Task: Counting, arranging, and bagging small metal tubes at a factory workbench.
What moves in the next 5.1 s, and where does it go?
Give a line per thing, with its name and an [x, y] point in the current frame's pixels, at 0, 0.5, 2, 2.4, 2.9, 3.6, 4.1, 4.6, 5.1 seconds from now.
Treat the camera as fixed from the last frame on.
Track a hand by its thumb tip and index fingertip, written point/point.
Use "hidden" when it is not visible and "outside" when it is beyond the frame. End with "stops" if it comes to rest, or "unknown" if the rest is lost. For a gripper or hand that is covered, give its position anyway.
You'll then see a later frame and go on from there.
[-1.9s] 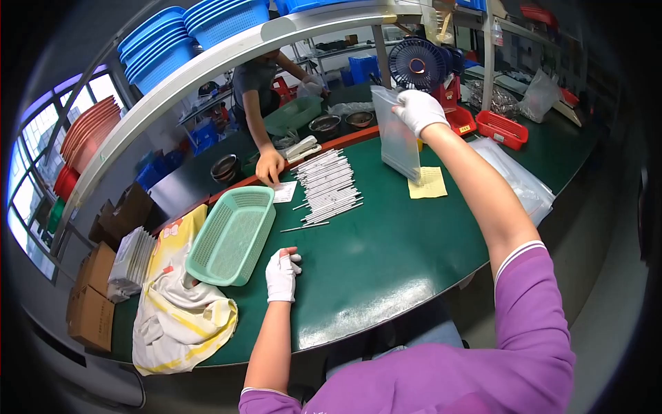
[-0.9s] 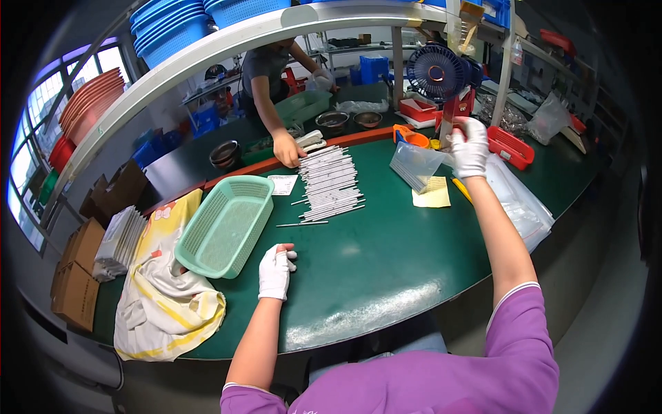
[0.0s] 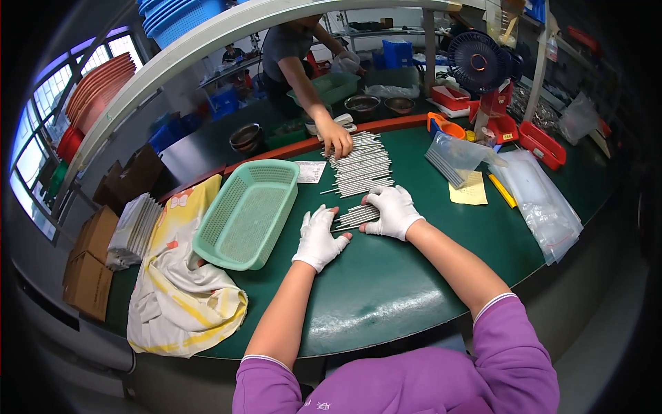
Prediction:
bunch of thin metal tubes: [360, 216] [380, 226] [364, 237] [370, 242] [382, 241] [375, 239] [375, 236] stops
left hand: [347, 236]/[334, 208] [379, 247]/[351, 212] [315, 217]/[320, 201] [324, 221]/[333, 202] [321, 215]/[332, 201] [343, 213]/[349, 205] [340, 224]/[348, 205] stops
right hand: [364, 228]/[367, 203] [386, 206]/[384, 188] [374, 247]/[374, 213] [375, 246]/[377, 210] [378, 220]/[379, 219] [381, 237]/[380, 232] [385, 233]/[385, 227] stops

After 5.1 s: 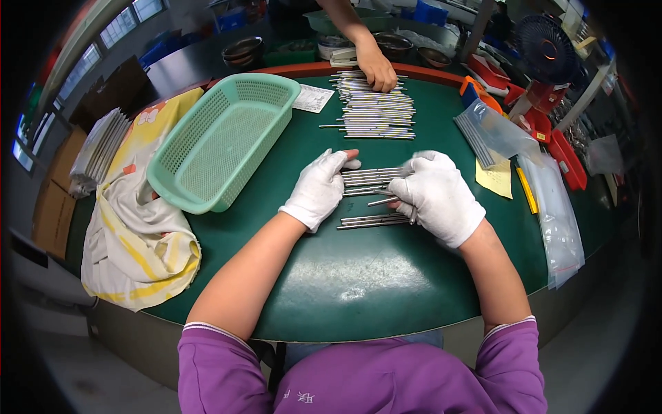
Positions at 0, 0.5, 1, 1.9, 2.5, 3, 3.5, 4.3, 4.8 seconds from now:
bunch of thin metal tubes: [379, 190] [379, 188] [378, 185] [382, 177] [381, 181] stops
left hand: [333, 174]/[354, 153] [332, 173]/[354, 154] [331, 175]/[352, 150] [347, 179]/[350, 144] [356, 195]/[360, 161] [360, 204]/[367, 181] [367, 204]/[363, 158] [366, 204]/[361, 164] [365, 206]/[360, 163]
right hand: [398, 198]/[398, 186] [385, 228]/[385, 217] [402, 192]/[403, 183] [445, 143]/[449, 139] [451, 125]/[448, 135] [422, 131]/[410, 140] [398, 140]/[393, 141] [407, 190]/[414, 181] [409, 188]/[415, 185]

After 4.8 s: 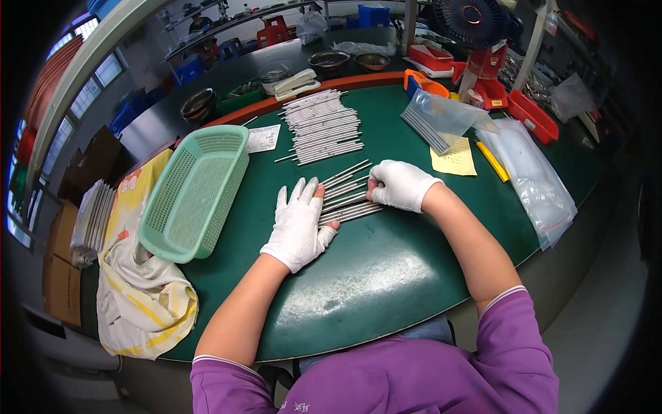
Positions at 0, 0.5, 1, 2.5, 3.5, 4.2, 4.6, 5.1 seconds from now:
bunch of thin metal tubes: [344, 197] [345, 203] [346, 202] [360, 232] [354, 232] [357, 237] stops
left hand: [333, 223]/[319, 185] [334, 230]/[321, 174] [340, 230]/[311, 174] [381, 272]/[362, 220] [314, 216]/[319, 183] [326, 223]/[321, 198] [333, 232]/[325, 204] [325, 227]/[317, 196]
right hand: [369, 195]/[376, 191] [373, 144]/[376, 139] [368, 154]/[362, 146] [346, 184]/[340, 169] [392, 197]/[381, 175] [387, 166]/[360, 166] [384, 217]/[383, 212] [385, 143]/[388, 145]

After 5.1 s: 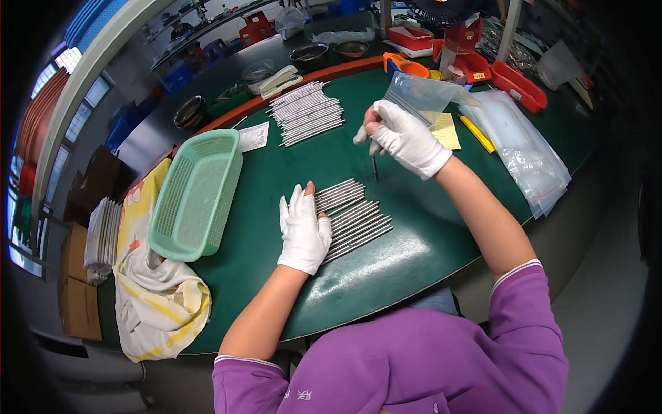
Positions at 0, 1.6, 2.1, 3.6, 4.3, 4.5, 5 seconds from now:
left hand: [321, 213]/[310, 185] [323, 212]/[315, 189] [322, 215]/[312, 195] [307, 217]/[281, 182] [330, 215]/[317, 194] [337, 218]/[318, 195] [339, 231]/[319, 199]
right hand: [365, 129]/[369, 130] [360, 177]/[349, 157] [374, 159]/[351, 156] [305, 185]/[302, 175] [356, 154]/[335, 151] [364, 156]/[345, 153] [406, 128]/[379, 130]

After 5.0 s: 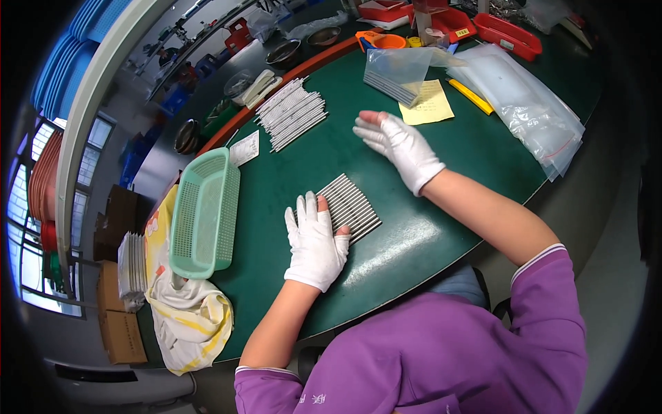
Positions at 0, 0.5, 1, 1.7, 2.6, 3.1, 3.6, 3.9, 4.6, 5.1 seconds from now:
bunch of thin metal tubes: [341, 211] [330, 203] [317, 196] [342, 214] [333, 221] [333, 200] [337, 210] [342, 227] [341, 228] [321, 201]
left hand: [342, 226]/[317, 197] [318, 195]/[299, 171] [302, 173]/[285, 152] [340, 235]/[321, 200] [261, 241]/[254, 219] [243, 240]/[247, 220] [241, 237]/[247, 221] [241, 234]/[248, 218] [264, 227]/[264, 214] [335, 224]/[293, 181]
right hand: [385, 108]/[362, 115] [412, 92]/[388, 101] [420, 87]/[392, 97] [413, 91]/[390, 101] [342, 213]/[328, 179] [322, 174]/[311, 150] [339, 199]/[322, 168] [362, 237]/[339, 196] [354, 257]/[330, 206] [351, 218]/[313, 178]

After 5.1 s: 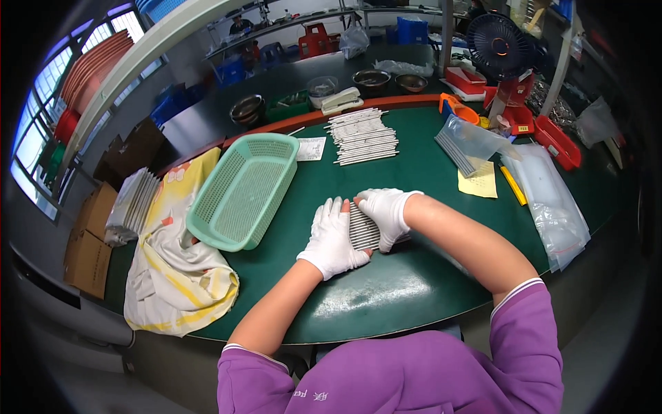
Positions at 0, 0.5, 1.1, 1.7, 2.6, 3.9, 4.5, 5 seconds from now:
bunch of thin metal tubes: [363, 225] [366, 243] [404, 231] [385, 226] [456, 344] [460, 354] [462, 359] [420, 249]
left hand: [367, 249]/[346, 197] [359, 254]/[353, 240] [429, 250]/[436, 210] [422, 236]/[408, 231] [470, 364]/[474, 358] [465, 370]/[480, 354] [483, 374]/[481, 362] [448, 248]/[435, 249]
right hand: [383, 249]/[360, 202] [383, 248]/[380, 240] [378, 247]/[374, 219] [373, 257]/[364, 231] [450, 359]/[452, 340] [448, 366]/[454, 350] [453, 346]/[452, 322] [413, 274]/[423, 255]

